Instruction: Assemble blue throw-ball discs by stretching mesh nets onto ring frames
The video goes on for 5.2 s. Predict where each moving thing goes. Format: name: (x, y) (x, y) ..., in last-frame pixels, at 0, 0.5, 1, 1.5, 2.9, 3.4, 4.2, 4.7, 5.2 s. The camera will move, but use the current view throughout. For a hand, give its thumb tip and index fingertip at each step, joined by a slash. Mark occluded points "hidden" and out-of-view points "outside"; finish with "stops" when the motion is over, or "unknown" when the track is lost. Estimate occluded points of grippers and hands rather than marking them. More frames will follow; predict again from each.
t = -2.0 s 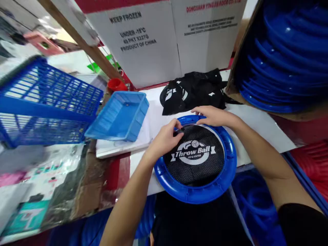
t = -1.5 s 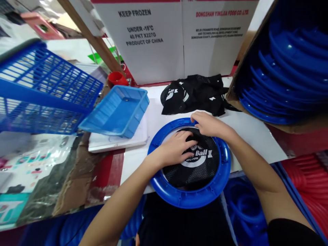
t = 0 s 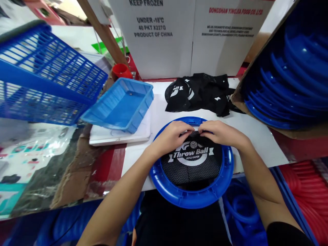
black Throw Ball mesh net: (191, 157) (191, 157) (190, 153) (189, 151) (191, 151) (192, 150) (192, 149) (193, 156) (191, 154)
left hand: (192, 131)/(196, 132) (186, 129)/(192, 130) (190, 121)/(195, 124) (188, 122)/(193, 122) (188, 120)/(194, 121) (188, 120)/(192, 121) (197, 172)/(198, 173) (205, 182)/(208, 177) (192, 184)/(197, 180)
right hand: (202, 133)/(200, 138) (202, 132)/(195, 133) (200, 129)/(196, 132) (203, 125)/(196, 126) (203, 125)/(199, 124) (205, 125)/(198, 125) (204, 124)/(198, 120) (208, 179)/(200, 178) (206, 177)/(203, 179)

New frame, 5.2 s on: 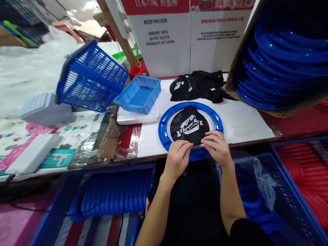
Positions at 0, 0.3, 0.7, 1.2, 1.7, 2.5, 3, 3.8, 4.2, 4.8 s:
blue plastic ring frame: (191, 131) (191, 131) (191, 129) (191, 129) (191, 129) (192, 130) (192, 130) (192, 130) (193, 134) (198, 143)
black Throw Ball mesh net: (189, 126) (190, 128) (191, 127) (190, 127) (190, 127) (191, 128) (191, 128) (191, 127) (193, 130) (198, 141)
left hand: (190, 146)/(194, 145) (191, 149)/(194, 151) (193, 151)/(197, 152) (196, 152)/(197, 153) (194, 152)/(196, 155) (193, 151)/(196, 153) (194, 151)/(195, 153) (194, 152)/(197, 155) (186, 134)/(187, 127) (192, 124)/(191, 120)
right hand: (202, 143)/(199, 145) (204, 148)/(199, 151) (203, 151)/(200, 153) (203, 151)/(199, 152) (203, 153)/(200, 154) (204, 152)/(198, 153) (203, 152)/(199, 154) (204, 153)/(198, 156) (205, 157)/(197, 159) (198, 123)/(196, 123)

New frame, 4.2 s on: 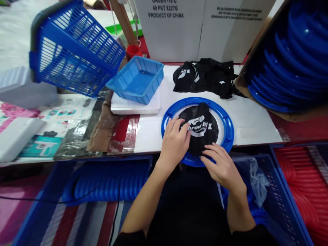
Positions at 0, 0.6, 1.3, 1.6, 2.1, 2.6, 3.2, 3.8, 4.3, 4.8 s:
blue plastic ring frame: (197, 132) (201, 142) (198, 139) (197, 139) (200, 141) (200, 141) (199, 143) (198, 143) (199, 132) (204, 123)
black Throw Ball mesh net: (197, 128) (201, 139) (198, 135) (197, 132) (199, 133) (198, 133) (198, 133) (197, 133) (197, 126) (202, 118)
left hand: (190, 132)/(191, 124) (196, 121)/(195, 116) (191, 119)/(188, 120) (194, 118)/(194, 112) (192, 110)/(192, 112) (192, 109)/(191, 111) (189, 110)/(190, 110) (189, 109)/(192, 111) (183, 105)/(187, 101) (183, 108)/(177, 116)
right hand: (209, 159)/(200, 160) (202, 120)/(201, 120) (198, 124)/(201, 119) (197, 114)/(197, 115) (196, 114)/(193, 112) (195, 109)/(195, 109) (195, 105)/(194, 109) (196, 105)/(195, 108) (208, 97)/(206, 99) (215, 113)/(219, 111)

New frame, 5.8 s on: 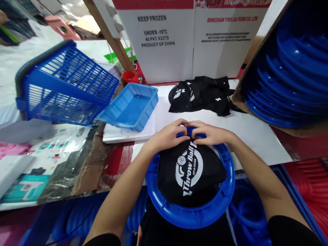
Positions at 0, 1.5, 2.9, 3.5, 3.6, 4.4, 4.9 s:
blue plastic ring frame: (191, 177) (192, 175) (198, 167) stops
black Throw Ball mesh net: (190, 168) (191, 166) (196, 158) stops
left hand: (189, 137)/(186, 139) (186, 130)/(186, 132) (185, 134)/(183, 135) (181, 130)/(180, 132) stops
right hand: (193, 144)/(193, 143) (192, 130)/(192, 133) (195, 132)/(194, 133) (195, 128)/(194, 129) (195, 128)/(194, 129) stops

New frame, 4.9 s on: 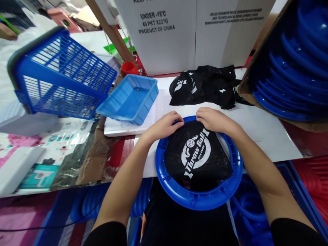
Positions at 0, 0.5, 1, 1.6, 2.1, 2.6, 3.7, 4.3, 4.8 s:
blue plastic ring frame: (199, 163) (199, 162) (199, 162) (198, 159) (203, 146) (199, 168) (198, 163) (195, 163) (195, 163)
black Throw Ball mesh net: (196, 153) (196, 153) (196, 153) (196, 151) (199, 142) (196, 161) (194, 156) (191, 156) (191, 155)
left hand: (184, 122)/(183, 125) (184, 124)/(185, 126) (185, 126)/(184, 127) (185, 122)/(184, 123) (182, 119)/(170, 128) (190, 134)/(188, 136) (183, 123)/(182, 127) stops
right hand: (198, 119)/(197, 123) (190, 120)/(191, 123) (190, 119)/(191, 122) (201, 116)/(206, 119) (207, 128)/(211, 127) (199, 134)/(204, 132) (202, 122)/(204, 123) stops

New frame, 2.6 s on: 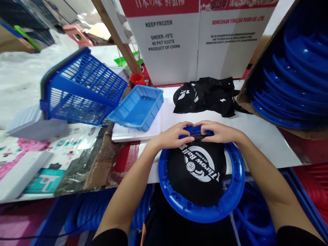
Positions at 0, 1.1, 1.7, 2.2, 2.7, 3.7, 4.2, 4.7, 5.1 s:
black Throw Ball mesh net: (198, 167) (196, 162) (194, 162) stops
left hand: (193, 141)/(191, 143) (186, 130)/(185, 133) (185, 130)/(185, 132) (186, 130)/(185, 131) (185, 130)/(185, 129) (178, 134)/(177, 137) (175, 134)/(178, 133) (188, 130)/(189, 132) (187, 129)/(188, 131)
right hand: (201, 141)/(206, 138) (204, 129)/(206, 130) (204, 128)/(205, 131) (204, 128)/(206, 131) (204, 128)/(206, 132) (212, 133)/(213, 135) (212, 131)/(215, 134) (212, 132)/(214, 134) (200, 124)/(200, 125)

